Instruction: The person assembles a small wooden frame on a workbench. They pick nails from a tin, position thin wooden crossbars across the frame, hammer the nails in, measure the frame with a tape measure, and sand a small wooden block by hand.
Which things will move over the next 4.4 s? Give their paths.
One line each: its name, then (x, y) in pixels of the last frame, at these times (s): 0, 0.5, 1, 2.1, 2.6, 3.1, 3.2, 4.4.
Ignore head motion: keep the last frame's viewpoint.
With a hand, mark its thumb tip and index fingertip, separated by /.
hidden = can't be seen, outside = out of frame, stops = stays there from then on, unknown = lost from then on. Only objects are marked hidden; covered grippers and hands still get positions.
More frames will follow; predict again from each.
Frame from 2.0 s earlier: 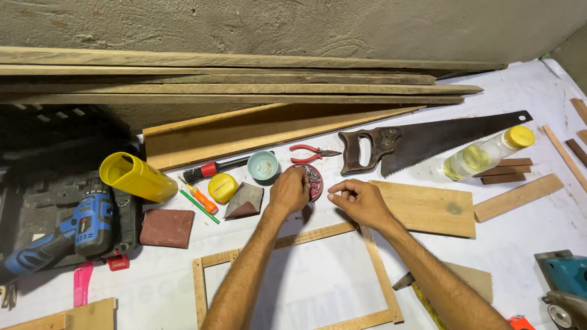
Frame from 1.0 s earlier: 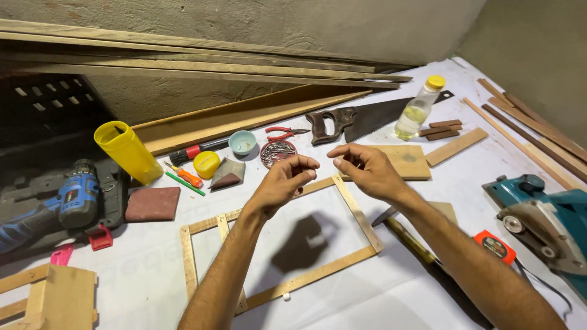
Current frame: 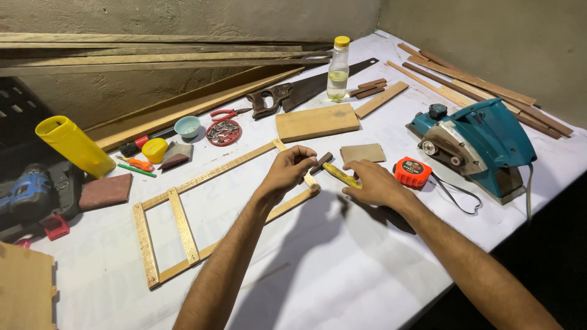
hammer with yellow and black handle: (356, 184) (364, 170) (356, 180) (284, 185) (240, 220) stops
left hand: (315, 159)/(316, 159) (300, 176)/(300, 172) (299, 176)/(301, 169) (203, 203)/(199, 200) (188, 247)/(188, 244) (193, 252)/(193, 249) (194, 254)/(194, 250) (196, 256)/(194, 254)
right hand: (346, 192)/(346, 169) (357, 160)/(355, 153) (346, 176)/(339, 166) (251, 187)/(257, 185) (204, 240)/(212, 227) (206, 248)/(218, 226) (206, 249)/(219, 225) (213, 235)/(197, 218)

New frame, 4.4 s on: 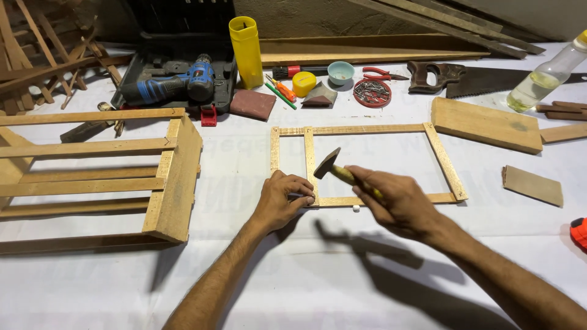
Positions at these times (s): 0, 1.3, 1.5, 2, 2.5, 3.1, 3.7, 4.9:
hammer with yellow and black handle: (371, 190) (371, 199) (363, 185) (369, 209) (432, 186) (529, 223) (529, 242) (529, 242)
folded tan sandpaper: (532, 186) (532, 186) (532, 186) (532, 186) (532, 186) (532, 186) (525, 178) (486, 120)
left hand: (313, 200)/(311, 198) (313, 209)/(304, 178) (313, 209)/(304, 179) (313, 208)/(306, 179) (368, 170)/(364, 144) (492, 186)/(487, 176) (507, 180)/(506, 160) (488, 110)/(481, 97)
right hand: (355, 192)/(347, 169) (348, 201)/(331, 178) (351, 192)/(341, 163) (351, 212)/(333, 186) (412, 181)/(408, 161) (518, 216)/(526, 205) (535, 194)/(548, 177) (511, 138)/(489, 140)

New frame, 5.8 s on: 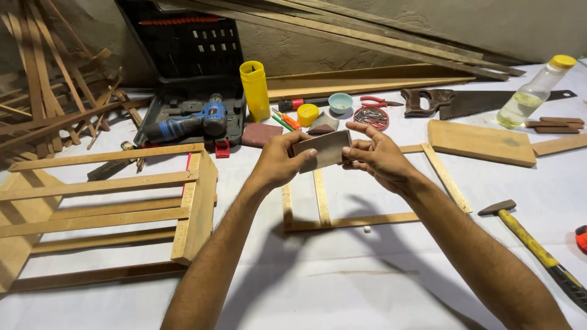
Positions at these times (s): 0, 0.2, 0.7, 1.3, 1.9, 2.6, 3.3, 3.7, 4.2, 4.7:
folded tan sandpaper: (322, 150) (326, 152) (326, 174) (316, 195) (316, 182) (319, 211) (314, 179) (318, 221) (315, 191) (312, 176)
left hand: (316, 153)/(315, 145) (317, 154)/(319, 142) (315, 181)/(320, 164) (302, 206)/(309, 187) (304, 187)/(310, 177) (304, 219)/(313, 203) (306, 185)/(310, 178) (301, 226)/(310, 216) (301, 201)/(310, 187) (309, 176)/(306, 176)
right hand: (347, 150)/(347, 127) (350, 151)/(347, 126) (336, 178)/(325, 166) (330, 205)/(317, 186) (326, 188)/(316, 175) (334, 224)/(316, 200) (326, 189)/(312, 170) (330, 232)/(316, 210) (330, 201)/(314, 180) (324, 187)/(312, 169)

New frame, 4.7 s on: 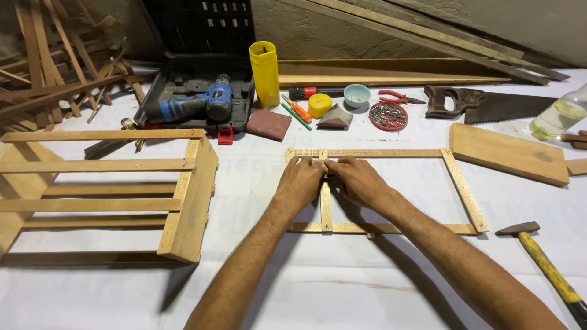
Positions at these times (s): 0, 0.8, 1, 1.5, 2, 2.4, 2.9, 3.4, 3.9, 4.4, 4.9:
hammer with yellow and black handle: (552, 272) (552, 272) (552, 272) (552, 272) (552, 272) (552, 272) (552, 272) (559, 285) (556, 262) stops
folded tan sandpaper: (326, 171) (328, 178) (327, 165) (361, 165) (473, 178) (560, 195) (545, 200) (534, 196) stops
left hand: (322, 171)/(319, 171) (314, 191)/(319, 177) (314, 174)/(317, 171) (349, 152)/(339, 151) (457, 148)/(438, 158) (529, 185)/(518, 170) (510, 182)/(505, 179) (492, 170)/(494, 166) (432, 167)/(432, 160) (359, 160)/(356, 153) (309, 177)/(304, 165)
right hand: (337, 184)/(326, 163) (338, 188)/(326, 166) (337, 177)/(326, 154) (371, 165)/(362, 161) (489, 176)/(476, 177) (582, 192)/(576, 184) (568, 201)/outside (547, 251)/(545, 233) (505, 206)/(526, 185) (430, 193)/(440, 168) (349, 189)/(350, 182)

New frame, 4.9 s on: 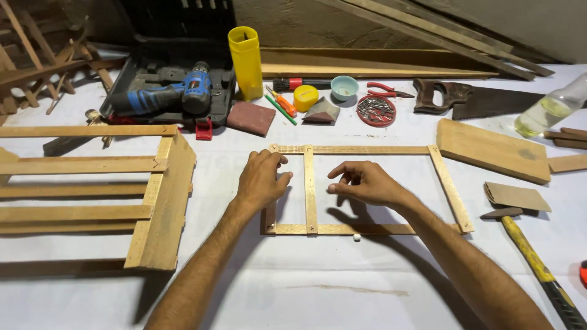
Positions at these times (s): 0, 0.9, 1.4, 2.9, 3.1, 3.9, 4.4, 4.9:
folded tan sandpaper: (517, 197) (517, 197) (517, 197) (534, 188) (566, 176) (421, 157) (312, 195) (301, 191)
left hand: (289, 175)/(283, 162) (273, 181)/(261, 164) (276, 183)/(262, 163) (511, 181)/(515, 175) (549, 172)/(550, 161) (409, 164)/(419, 127) (309, 205)/(299, 176) (280, 204)/(289, 193)
right hand: (330, 188)/(331, 179) (303, 190)/(320, 197) (303, 191)/(320, 199) (557, 197)/(556, 190) (581, 187)/(576, 189) (441, 161)/(432, 146) (329, 218)/(318, 192) (326, 209)/(305, 188)

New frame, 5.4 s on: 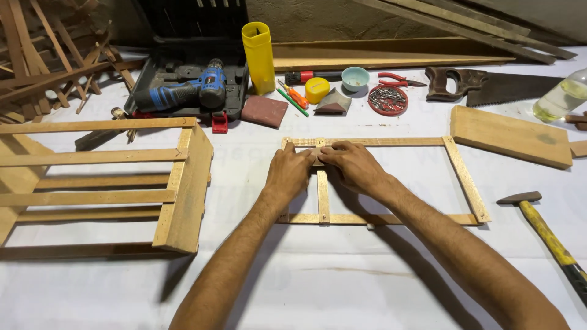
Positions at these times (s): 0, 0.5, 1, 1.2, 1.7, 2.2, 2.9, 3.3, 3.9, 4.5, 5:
folded tan sandpaper: (317, 157) (319, 190) (337, 152) (401, 157) (550, 196) (560, 188) (538, 178) stops
orange tape measure: outside outside outside outside outside outside outside outside (405, 175) (376, 176) (368, 176)
left hand: (305, 168)/(309, 163) (305, 202)/(308, 194) (321, 162)/(323, 155) (381, 151)/(381, 145) (534, 182)/(526, 177) (555, 176)/(554, 155) outside (582, 187)/outside (384, 164)/(375, 158) (306, 177)/(301, 173) (300, 174)/(297, 173)
right hand: (333, 169)/(322, 157) (342, 206)/(323, 188) (360, 162)/(343, 151) (417, 156)/(415, 152) (583, 197)/(581, 198) outside outside outside (410, 205)/(390, 156) (367, 192)/(357, 174) (357, 180)/(351, 174)

